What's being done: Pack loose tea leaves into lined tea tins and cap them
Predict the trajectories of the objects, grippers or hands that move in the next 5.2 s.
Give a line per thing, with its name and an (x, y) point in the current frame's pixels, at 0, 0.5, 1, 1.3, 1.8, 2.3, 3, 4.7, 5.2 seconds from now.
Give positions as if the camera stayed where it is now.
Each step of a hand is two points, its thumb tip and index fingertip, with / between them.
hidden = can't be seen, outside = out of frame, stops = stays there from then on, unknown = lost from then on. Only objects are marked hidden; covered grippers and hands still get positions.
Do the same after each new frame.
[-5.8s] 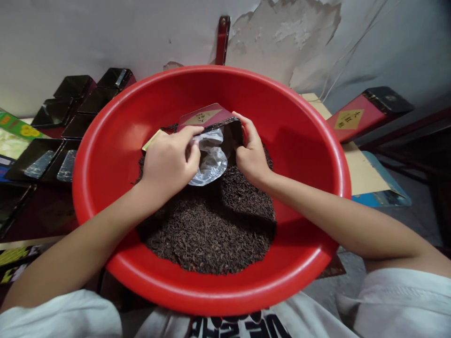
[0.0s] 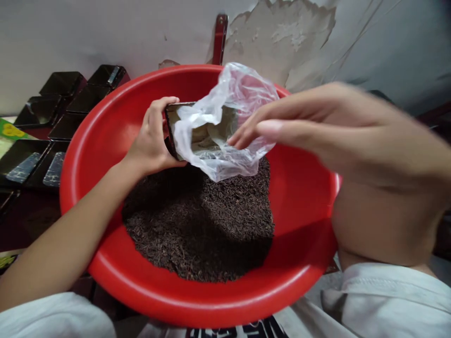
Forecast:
red rectangular tea tin: (194, 130) (181, 113) (186, 120) (184, 121) (185, 122) (188, 124) (182, 126) hidden (183, 114)
clear plastic liner bag: (224, 122) (203, 110) (206, 120) (200, 117) (200, 119) (206, 126) (196, 125) hidden (203, 103)
handful of dark tea leaves: hidden hidden hidden hidden (202, 184) (204, 181) (211, 129) hidden hidden
left hand: (195, 161)/(177, 101) (179, 131)/(150, 96) (186, 144)/(161, 104) (183, 142)/(157, 100) (179, 140)/(156, 101) (181, 141)/(163, 102) (184, 140)/(167, 103) unknown
right hand: (277, 117)/(258, 137) (240, 134)/(247, 138) (229, 144)/(233, 143) (211, 168)/(208, 162) (203, 200)/(191, 181) (198, 199)/(193, 186) (202, 163)/(193, 139) (227, 126)/(235, 127) unknown

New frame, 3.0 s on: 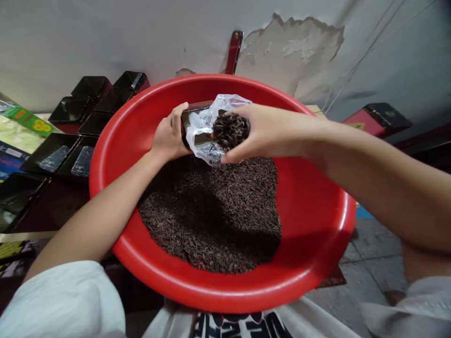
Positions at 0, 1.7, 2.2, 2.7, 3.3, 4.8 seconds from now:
red rectangular tea tin: (199, 127) hidden (201, 117) (203, 124) (200, 121) (202, 123)
clear plastic liner bag: (211, 127) hidden (220, 108) (219, 117) (213, 114) (217, 115)
handful of dark tea leaves: hidden hidden hidden (220, 168) (224, 188) hidden
right hand: (220, 160)/(212, 138) (237, 130)/(244, 131) unknown

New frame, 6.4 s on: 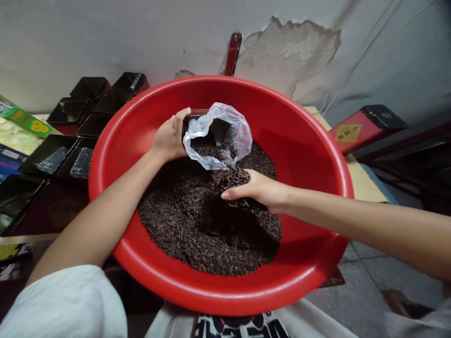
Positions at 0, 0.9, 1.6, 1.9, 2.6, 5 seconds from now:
red rectangular tea tin: (204, 133) (202, 131) (203, 132) (202, 132) (200, 133) (198, 126)
clear plastic liner bag: (218, 136) (218, 128) (214, 133) (213, 132) (212, 130) (215, 115)
handful of dark tea leaves: hidden hidden (189, 186) (212, 197) (222, 107) hidden
left hand: (195, 143)/(193, 113) (197, 144)/(189, 109) (194, 142)/(188, 110) (196, 142)/(189, 113) (194, 140)/(187, 109) (201, 151)/(185, 108)
right hand: (223, 197)/(221, 186) (201, 232)/(197, 190) (196, 199)/(186, 180) (212, 217)/(206, 203) (197, 128)/(203, 116) (238, 175)/(237, 171)

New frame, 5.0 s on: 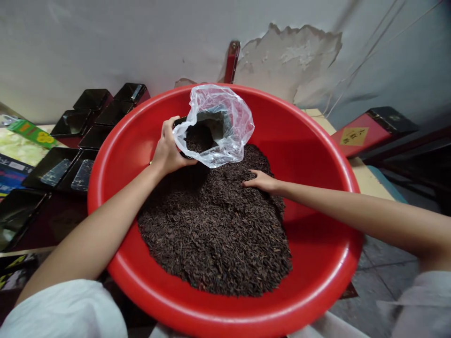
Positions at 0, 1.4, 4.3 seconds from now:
red rectangular tea tin: (197, 136) (200, 134) (227, 160)
clear plastic liner bag: (214, 125) (199, 103) (240, 129)
left hand: (201, 161)/(183, 119) (198, 149)/(175, 115) (273, 63)/(263, 80)
right hand: (239, 184)/(238, 179) (215, 109)/(215, 92) (239, 176)/(237, 129)

